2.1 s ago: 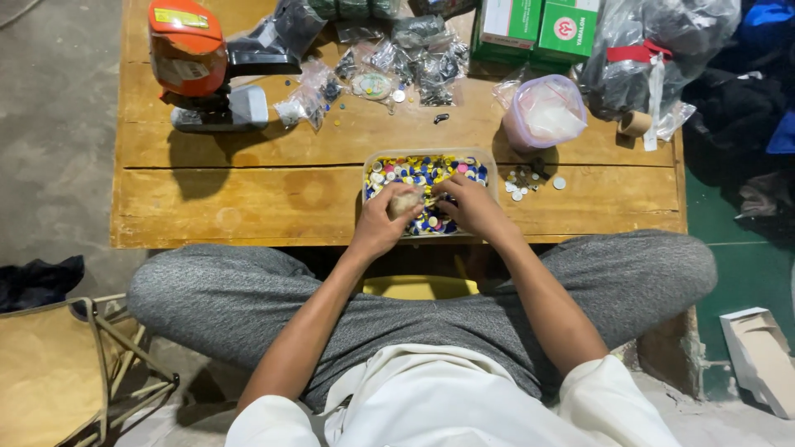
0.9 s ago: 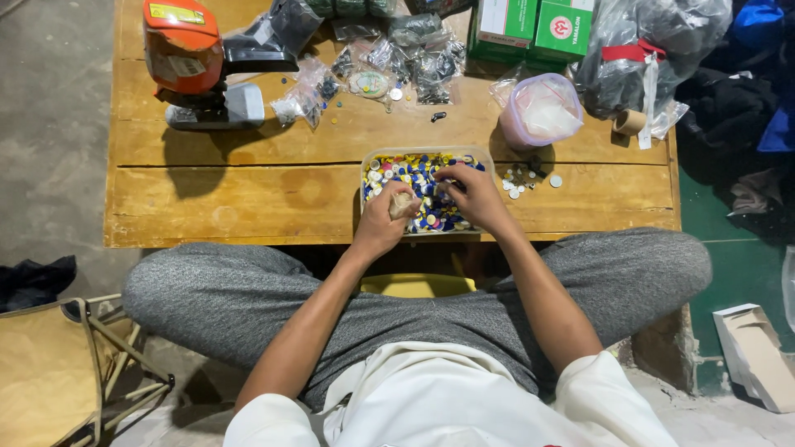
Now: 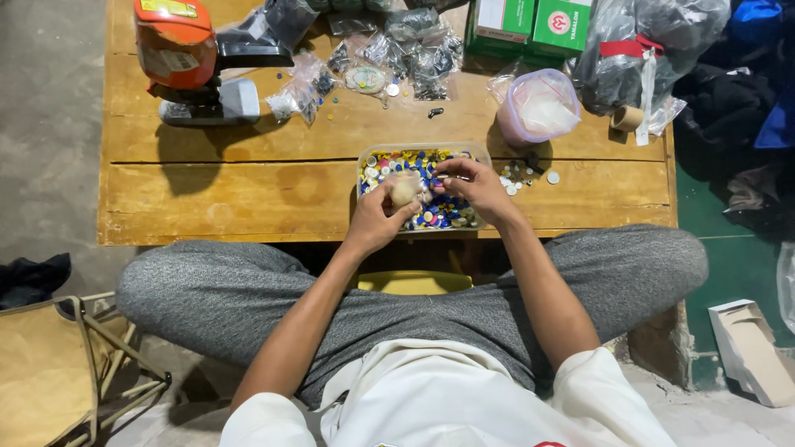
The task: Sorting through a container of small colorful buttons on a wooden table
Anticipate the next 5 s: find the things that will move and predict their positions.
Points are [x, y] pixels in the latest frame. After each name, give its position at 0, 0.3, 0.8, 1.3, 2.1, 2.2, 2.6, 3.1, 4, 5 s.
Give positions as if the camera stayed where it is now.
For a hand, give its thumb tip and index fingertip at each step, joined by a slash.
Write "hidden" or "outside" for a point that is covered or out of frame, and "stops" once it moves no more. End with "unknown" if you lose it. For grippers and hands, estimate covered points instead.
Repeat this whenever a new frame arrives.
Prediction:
small clear plastic bag of cream buttons: [405, 189] [406, 194] [397, 193] [400, 200] [411, 205] stops
left hand: [424, 206]/[410, 191] [420, 208]/[406, 194] [413, 197]/[406, 183] [423, 204]/[412, 190] [423, 221]/[426, 192] [420, 215]/[423, 193] [421, 210]/[421, 192] [414, 218]/[425, 192] [421, 220]/[420, 206] [423, 215]/[423, 205]
right hand: [445, 183]/[438, 165] [444, 184]/[434, 171] [429, 207]/[427, 194] [430, 193]/[429, 185] [421, 204]/[420, 194] stops

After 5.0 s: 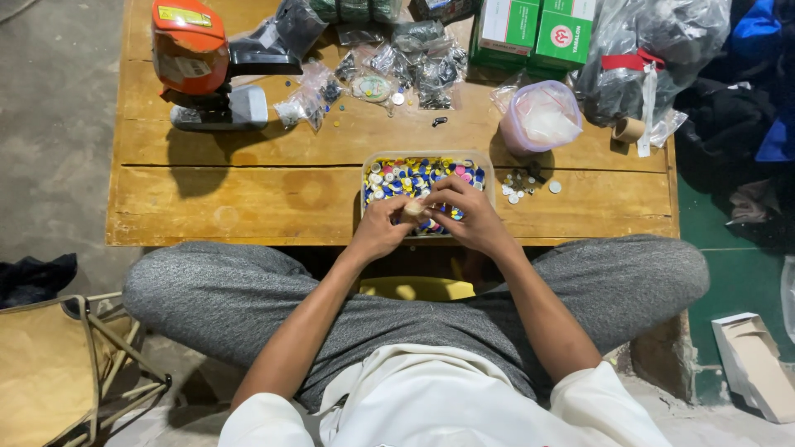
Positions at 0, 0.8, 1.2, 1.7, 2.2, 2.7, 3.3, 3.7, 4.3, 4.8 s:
small clear plastic bag of cream buttons: [414, 210] [399, 193] [396, 187] [409, 200] [418, 207] stops
left hand: [426, 221]/[426, 211] [420, 207]/[409, 190] [413, 200]/[394, 174] [426, 214]/[418, 196] [420, 225]/[428, 200] [424, 227]/[425, 212] [425, 224]/[422, 210] [430, 226]/[431, 201] stops
right hand: [425, 210]/[421, 203] [449, 183]/[441, 173] [436, 203]/[426, 185] [435, 196]/[429, 191] [431, 202]/[427, 194] [425, 219]/[421, 206] [427, 212]/[421, 203] stops

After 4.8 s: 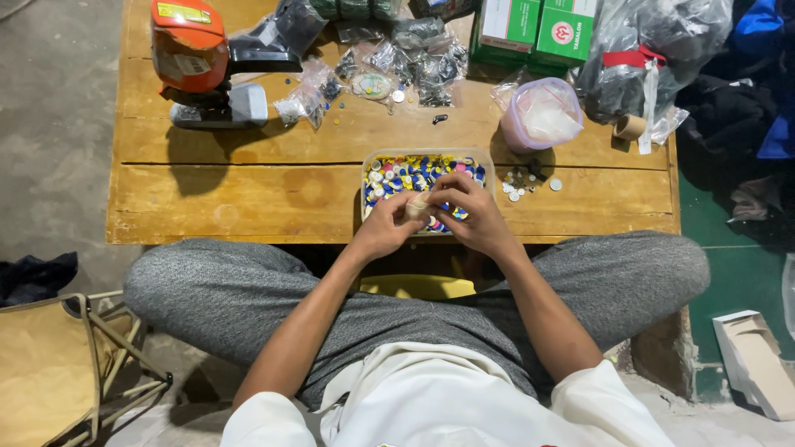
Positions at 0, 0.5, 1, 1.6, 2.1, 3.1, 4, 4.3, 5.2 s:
small clear plastic bag of cream buttons: [417, 207] [409, 191] [399, 195] [390, 189] [398, 187] [414, 199] [397, 188] stops
left hand: [428, 225]/[432, 200] [421, 207]/[416, 182] [420, 199]/[402, 184] [408, 190]/[398, 181] [416, 186]/[405, 178] [430, 206]/[419, 192] [411, 193]/[406, 170] [417, 196]/[406, 176] [409, 190]/[401, 177]
right hand: [432, 206]/[426, 203] [445, 181]/[442, 169] [427, 210]/[420, 187] [444, 185]/[432, 177] [454, 191]/[442, 179] [439, 189]/[441, 177] [423, 195]/[421, 189] [430, 197]/[426, 190] [440, 195]/[440, 188]

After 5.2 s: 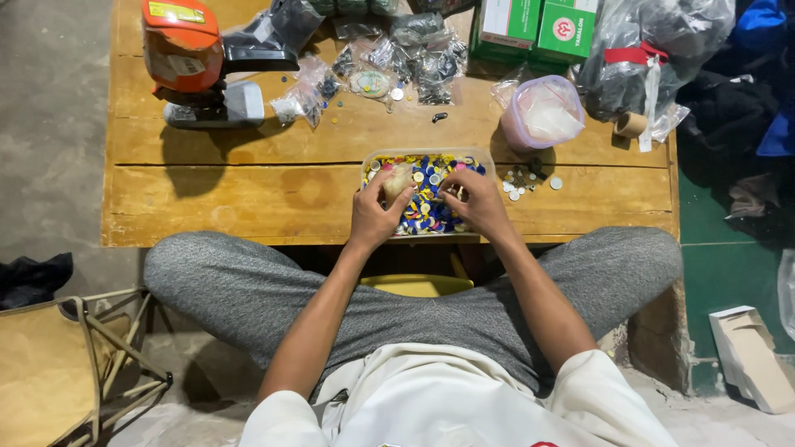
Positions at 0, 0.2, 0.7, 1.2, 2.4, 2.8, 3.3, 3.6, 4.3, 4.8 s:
left hand: [409, 190]/[401, 177] [408, 192]/[399, 177] [413, 192]/[397, 165] [414, 197]/[398, 170] [422, 202]/[409, 179] [425, 202]/[407, 180] [410, 190]/[401, 181] stops
right hand: [440, 194]/[440, 187] [447, 193]/[445, 186] [520, 178]/[525, 177] [515, 175]/[517, 172] [440, 193]/[434, 181] [441, 195]/[437, 185] [446, 193]/[440, 184] [450, 186]/[443, 180] [459, 185]/[450, 169] [437, 186]/[434, 174]

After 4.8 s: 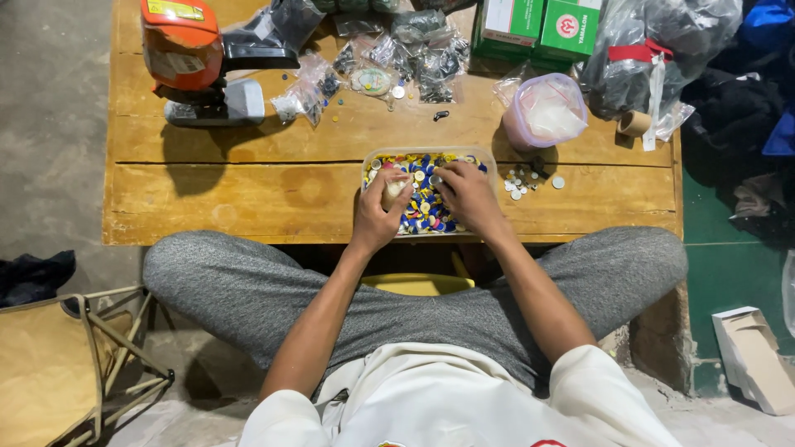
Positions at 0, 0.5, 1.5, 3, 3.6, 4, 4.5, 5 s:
small clear plastic bag of cream buttons: [395, 187] [386, 186] [384, 184] [399, 195] [401, 200] [407, 199] [421, 208] [422, 211]
left hand: [413, 186]/[408, 179] [401, 179]/[402, 184] [393, 180]/[395, 173] [415, 192]/[413, 188] [419, 196]/[418, 190] [426, 203]/[418, 183] [432, 223]/[432, 199] [431, 227]/[435, 199]
right hand: [439, 184]/[435, 172] [454, 180]/[449, 175] [446, 175]/[441, 166] [448, 196]/[444, 183] [448, 181]/[449, 169] [449, 183]/[448, 171] [433, 201]/[432, 194] [431, 208]/[423, 200]

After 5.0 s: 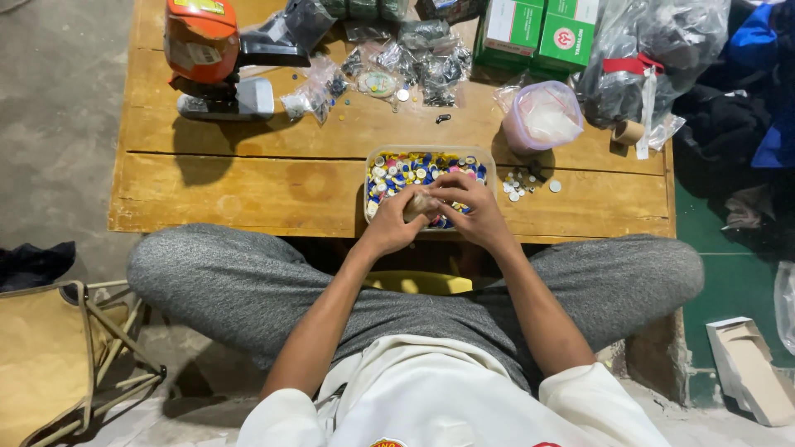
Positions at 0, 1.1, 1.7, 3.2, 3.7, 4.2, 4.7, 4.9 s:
small clear plastic bag of cream buttons: [424, 204] [425, 203] [422, 207] [417, 198] [407, 192] [403, 197] [394, 195] [393, 196]
left hand: [432, 221]/[436, 194] [426, 223]/[436, 196] [433, 222]/[439, 202] [438, 212]/[427, 184] [422, 194]/[412, 183] [427, 199]/[414, 193] [415, 185]/[414, 198] [414, 187]/[414, 198]
right hand: [433, 200]/[425, 192] [433, 203]/[430, 188] [433, 203]/[429, 199] [443, 189]/[443, 171] [433, 203]/[427, 189] [438, 194]/[433, 184] [440, 181]/[434, 174] [447, 175]/[439, 169]

